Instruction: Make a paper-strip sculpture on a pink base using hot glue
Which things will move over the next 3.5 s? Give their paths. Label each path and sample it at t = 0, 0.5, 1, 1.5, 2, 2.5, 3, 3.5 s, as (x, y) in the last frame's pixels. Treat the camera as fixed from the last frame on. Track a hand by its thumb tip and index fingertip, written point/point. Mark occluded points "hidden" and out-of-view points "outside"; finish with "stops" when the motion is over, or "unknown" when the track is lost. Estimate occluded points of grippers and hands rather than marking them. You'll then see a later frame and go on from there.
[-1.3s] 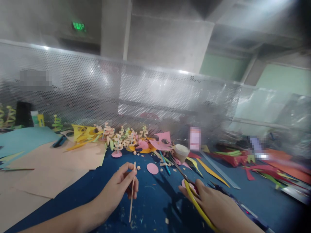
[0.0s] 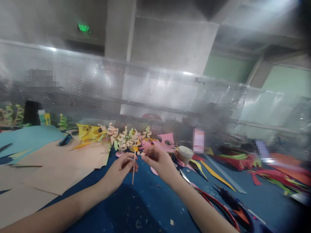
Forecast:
thin peach paper stick: (134, 168) (135, 170) (137, 173) (133, 179) (131, 177) (135, 180) (138, 188) (137, 190)
scissors with yellow and red handles: (203, 197) (203, 197) (203, 197) (197, 197) (196, 193) (186, 193) (170, 197) (172, 197)
small peach paper star: (143, 154) (139, 154) (148, 156) (159, 170) stops
left hand: (136, 160)/(137, 160) (138, 163)/(140, 166) (140, 163)/(141, 163) (141, 167)/(142, 167) (140, 166)/(141, 166) (144, 167)/(146, 174) (148, 172)/(150, 181) (149, 174)/(151, 180)
right hand: (142, 157)/(143, 155) (139, 158)/(138, 152) (148, 158)/(147, 157) (186, 184)/(189, 185) (199, 196)/(202, 199) (179, 203)/(174, 192) (159, 203)/(169, 206) (161, 199)/(171, 210)

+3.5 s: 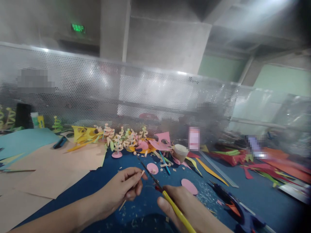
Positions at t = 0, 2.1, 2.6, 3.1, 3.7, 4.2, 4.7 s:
thin peach paper stick: (132, 190) (149, 164) (147, 173) (141, 169) (140, 173) (143, 180) (143, 180)
scissors with yellow and red handles: (165, 195) (189, 181) stops
blue hot glue gun: (235, 207) hidden hidden (218, 169) (174, 171) (175, 178) (173, 179)
left hand: (143, 173)/(146, 180) (148, 174)/(146, 170) (149, 188)/(149, 171) (145, 166)/(145, 174) (144, 169)/(143, 162) (145, 175)/(147, 171) (145, 175)/(147, 171)

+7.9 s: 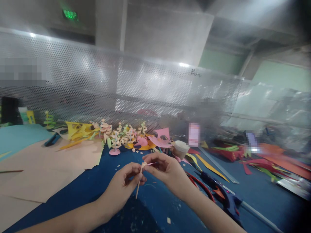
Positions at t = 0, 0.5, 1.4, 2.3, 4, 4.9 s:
thin peach paper stick: (139, 181) (139, 182) (140, 184) (140, 185) (170, 156) (151, 182)
small peach paper star: (144, 164) (144, 165) (144, 165) (143, 165) (176, 145) (154, 168)
pink paper disc: (151, 165) (151, 165) (151, 165) (151, 165) (156, 163) (147, 198)
left hand: (143, 173)/(146, 172) (145, 175)/(146, 176) (144, 175)/(147, 176) (145, 175)/(146, 177) (159, 166)/(158, 170) (149, 190)/(153, 180)
right hand: (146, 167)/(145, 164) (144, 167)/(146, 160) (145, 166)/(145, 166) (146, 163)/(144, 168) (170, 155)/(170, 156) (154, 180)/(153, 185)

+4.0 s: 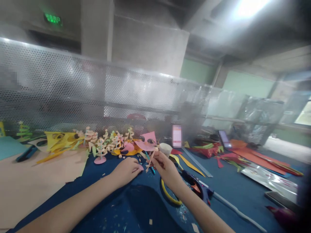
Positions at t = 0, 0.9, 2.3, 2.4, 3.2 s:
thin peach paper stick: (151, 160) (133, 187) (129, 188) (128, 184) (125, 181)
blue hot glue gun: (198, 186) (198, 186) (199, 174) (189, 166) (151, 194)
small peach paper star: (156, 150) (136, 174) (132, 172) (130, 167) (130, 162)
pink paper disc: (140, 168) (131, 203) stops
left hand: (143, 171)/(142, 175) (131, 195)/(136, 185) (130, 190)/(131, 192) (129, 187)/(129, 189) (126, 183)/(126, 187)
right hand: (151, 159)/(152, 160) (135, 185)/(134, 190) (194, 175)/(197, 183) (187, 178)/(189, 184) (148, 203)/(154, 212)

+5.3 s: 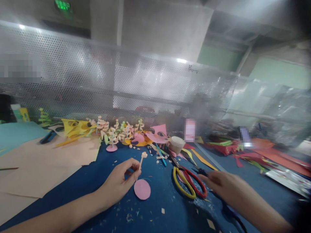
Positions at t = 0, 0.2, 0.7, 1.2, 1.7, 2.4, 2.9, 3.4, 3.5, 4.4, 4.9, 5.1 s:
thin peach paper stick: (139, 171) (140, 169) (146, 170) (145, 170) (144, 172) (145, 171) (145, 172) (144, 171) (145, 171) (143, 172) (141, 167) (142, 167)
blue hot glue gun: (214, 181) (220, 190) stops
small peach paper star: (144, 155) (144, 157) (153, 156) (150, 157) (148, 158) (150, 158) (149, 159) (149, 159) (149, 159) (145, 160) (142, 155) (146, 154)
pink paper disc: (142, 189) (142, 189) (142, 189) (142, 189) (142, 189) (142, 189) (142, 189) (142, 189) (142, 189) (142, 185) (138, 180) (138, 180)
left hand: (140, 170)/(141, 174) (140, 171)/(141, 175) (140, 169)/(143, 178) (140, 172)/(141, 182) (143, 175)/(145, 174) (144, 175)/(146, 177) (144, 175)/(146, 178) (145, 176)/(145, 178) (145, 176)/(145, 178) (144, 173)/(145, 176) (141, 172)/(143, 173) (141, 173)/(142, 173)
right hand: (188, 179)/(197, 191) (148, 184)/(144, 180) (144, 180)/(142, 182) (143, 182)/(141, 186) (143, 183)/(141, 186) (143, 181)/(144, 184) (143, 183)/(144, 185) (142, 183)/(143, 183) (142, 183)/(143, 183) (154, 177)/(147, 175) (154, 172)/(147, 173) (153, 171)/(147, 173)

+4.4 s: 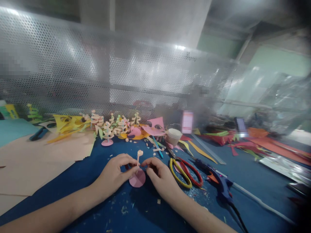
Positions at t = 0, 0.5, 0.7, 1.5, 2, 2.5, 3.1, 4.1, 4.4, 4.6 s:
thin peach paper stick: (138, 166) (136, 161) (137, 160) (136, 151) (130, 140) (129, 145) stops
small peach paper star: (140, 153) (137, 148) (141, 147) (142, 141) (134, 130) (132, 134) (133, 137) (131, 132) stops
pink paper disc: (137, 178) (134, 174) (134, 174) (133, 164) (127, 152) stops
left hand: (138, 167)/(140, 169) (136, 165)/(138, 166) (136, 166)/(138, 167) (124, 150)/(129, 149) (116, 148)/(120, 146) (118, 149)/(122, 148) (118, 149)/(123, 148) (120, 157)/(127, 154) (121, 157)/(128, 154) (122, 156)/(128, 154)
right hand: (149, 169)/(142, 168) (149, 165)/(143, 166) (149, 164)/(143, 166) (137, 153)/(132, 156) (129, 144)/(126, 148) (129, 149)/(125, 152) stops

